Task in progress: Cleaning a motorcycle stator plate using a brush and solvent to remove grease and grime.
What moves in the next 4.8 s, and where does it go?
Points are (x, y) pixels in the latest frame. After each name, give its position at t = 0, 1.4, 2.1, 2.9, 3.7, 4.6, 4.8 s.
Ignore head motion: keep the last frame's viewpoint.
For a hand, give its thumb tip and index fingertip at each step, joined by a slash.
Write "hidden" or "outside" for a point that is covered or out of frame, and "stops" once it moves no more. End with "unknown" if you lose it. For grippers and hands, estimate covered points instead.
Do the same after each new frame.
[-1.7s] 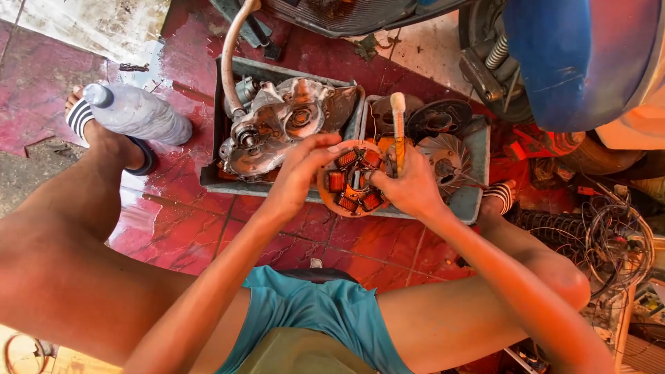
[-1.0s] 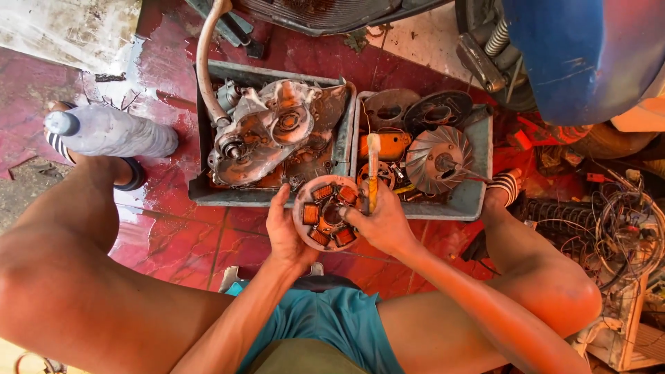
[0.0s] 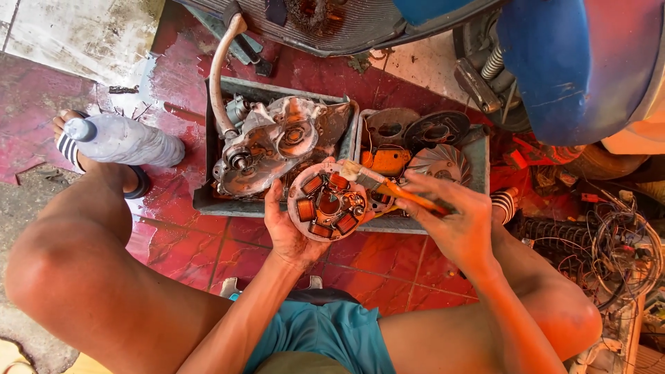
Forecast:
round stator plate with copper coils: (327, 202) (344, 221) (342, 219) (324, 202) (336, 208) (330, 207) (335, 204)
paintbrush with yellow and orange handle: (395, 189) (435, 204) (435, 212) (413, 220) (371, 278) (378, 274) (376, 271)
left hand: (276, 181)/(325, 159) (298, 190)/(346, 175) (297, 190)/(341, 174) (284, 181)/(320, 160) (280, 188)/(325, 168) (276, 189)/(317, 172) (281, 179)/(331, 165)
right hand: (401, 202)/(406, 173) (423, 193)/(410, 189) (421, 199)/(411, 199) (401, 203)/(388, 204) (361, 275)/(352, 263) (366, 270)/(353, 259) (363, 268)/(351, 258)

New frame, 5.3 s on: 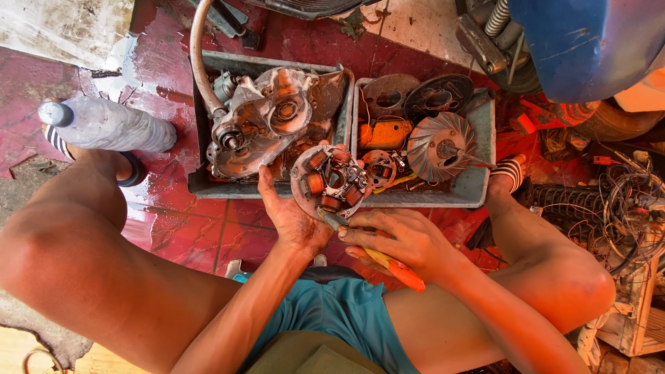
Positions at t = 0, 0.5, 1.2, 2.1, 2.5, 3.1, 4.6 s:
left hand: (261, 167)/(322, 139) (260, 165)/(321, 139) (260, 163)/(309, 143) (266, 158)/(309, 147) (263, 161)/(313, 139) (264, 163)/(317, 143) (252, 180)/(310, 141)

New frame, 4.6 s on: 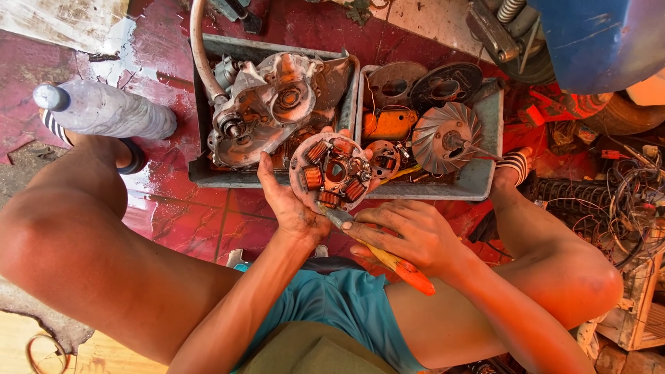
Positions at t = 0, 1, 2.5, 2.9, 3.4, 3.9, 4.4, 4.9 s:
round stator plate with copper coils: (329, 173) (331, 173) (351, 194) (350, 195) (352, 194) stops
paintbrush with yellow and orange handle: (376, 248) (377, 251) (370, 221) (375, 218) (368, 247) (370, 257) (373, 266) (372, 265)
left hand: (253, 171)/(313, 131) (261, 149)/(329, 127) (297, 172)/(353, 157) (299, 175)/(352, 158) (284, 172)/(331, 171) (288, 160)/(343, 140) (307, 167)/(349, 144) (311, 168)/(348, 145)
right hand: (357, 242)/(349, 231) (359, 245)/(352, 231) (345, 211)/(349, 222) (346, 203)/(349, 213) (345, 231)/(358, 240) (348, 244)/(359, 246) (349, 256)/(355, 245) (350, 251)/(348, 242)

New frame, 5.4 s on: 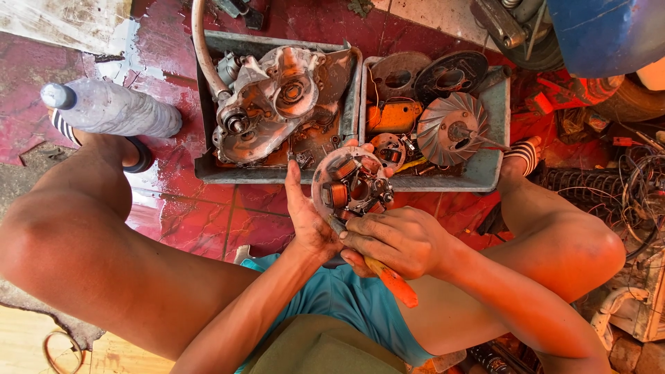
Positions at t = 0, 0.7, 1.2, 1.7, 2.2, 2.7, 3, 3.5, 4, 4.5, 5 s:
round stator plate with copper coils: (349, 186) (355, 192) (362, 201) (361, 211) (363, 212) (351, 202) (344, 195) (355, 212) (360, 214) (361, 219) (352, 214)
paintbrush with yellow and orange handle: (373, 263) (388, 236) (392, 202) (394, 191) (390, 197) (377, 214) (362, 224) (384, 187) (387, 184) (400, 167) (418, 162)
left hand: (292, 169)/(349, 141) (311, 170)/(371, 153) (303, 164)/(368, 161) (310, 175)/(367, 164) (313, 183)/(367, 174) (307, 179)/(358, 168) (294, 180)/(338, 157) (306, 185)/(357, 166) (307, 188)/(344, 171) (312, 190)/(345, 176) (298, 181)/(351, 174)
right hand: (352, 249)/(350, 239) (354, 224)/(348, 218) (366, 191)/(363, 200) (364, 173)/(361, 184) (365, 183)/(363, 189) (351, 199)/(349, 205) (345, 206)/(340, 217) (358, 171)/(356, 185) (363, 171)/(363, 184) (379, 158)/(389, 176) (396, 150)/(406, 174)

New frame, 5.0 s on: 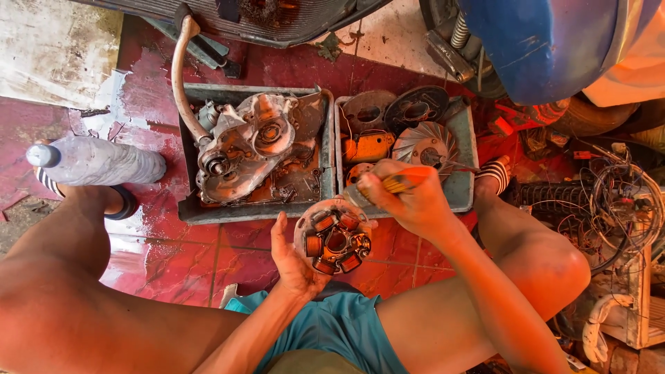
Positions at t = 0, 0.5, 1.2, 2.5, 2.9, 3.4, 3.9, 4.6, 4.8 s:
round stator plate with copper coils: (334, 237) (324, 232) (320, 214) (307, 227) (308, 223) (310, 223) (301, 222) stops
paintbrush with yellow and orange handle: (387, 185) (390, 192) (395, 181) (396, 210) (373, 213) (392, 201) (384, 201) (370, 206) (368, 211)
left hand: (280, 209)/(330, 199) (271, 203)/(320, 192) (275, 194)/(314, 180) (267, 211)/(302, 185) (261, 207)/(295, 181) (266, 201)/(296, 181) (254, 205)/(288, 180) (258, 202)/(289, 184) (265, 194)/(296, 180)
right hand: (365, 176)/(377, 196) (369, 182)/(375, 201) (375, 168)/(369, 178) (378, 204)/(376, 206) (343, 202)/(343, 206) (370, 195)/(367, 198) (364, 197)/(361, 191) (343, 200)/(340, 203) (340, 203)/(339, 211)

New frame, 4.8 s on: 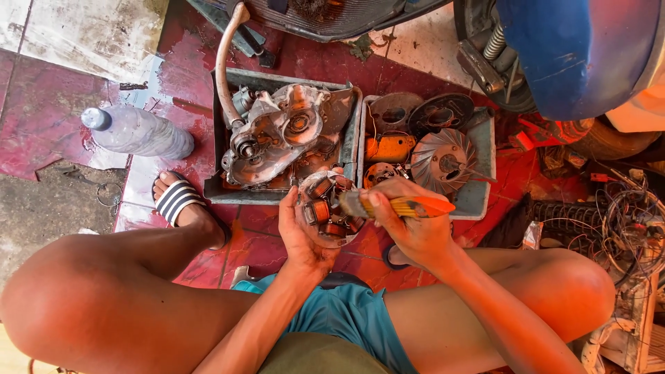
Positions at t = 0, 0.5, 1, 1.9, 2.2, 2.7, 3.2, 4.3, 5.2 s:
round stator plate with copper coils: (329, 209) (334, 209) (337, 211) (337, 213) (335, 212) (341, 215) (332, 209) (378, 186) (343, 228)
paintbrush with yellow and orange handle: (396, 206) (394, 199) (395, 201) (401, 202) (396, 203) (399, 199) (390, 201) (443, 197) (398, 223)
left hand: (294, 181)/(325, 171) (297, 186)/(327, 170) (302, 187)/(331, 171) (303, 187)/(334, 171) (300, 188)/(329, 173) (305, 189)/(334, 174) (292, 187)/(316, 168) (306, 196)/(337, 173) (297, 202)/(326, 187)
right hand: (369, 195)/(367, 203) (369, 192)/(373, 214) (371, 194)/(374, 215) (380, 195)/(375, 196) (373, 195)/(376, 220) (378, 185)/(382, 208) (363, 220)/(350, 206) (411, 186)/(408, 190) (373, 222)/(374, 222)

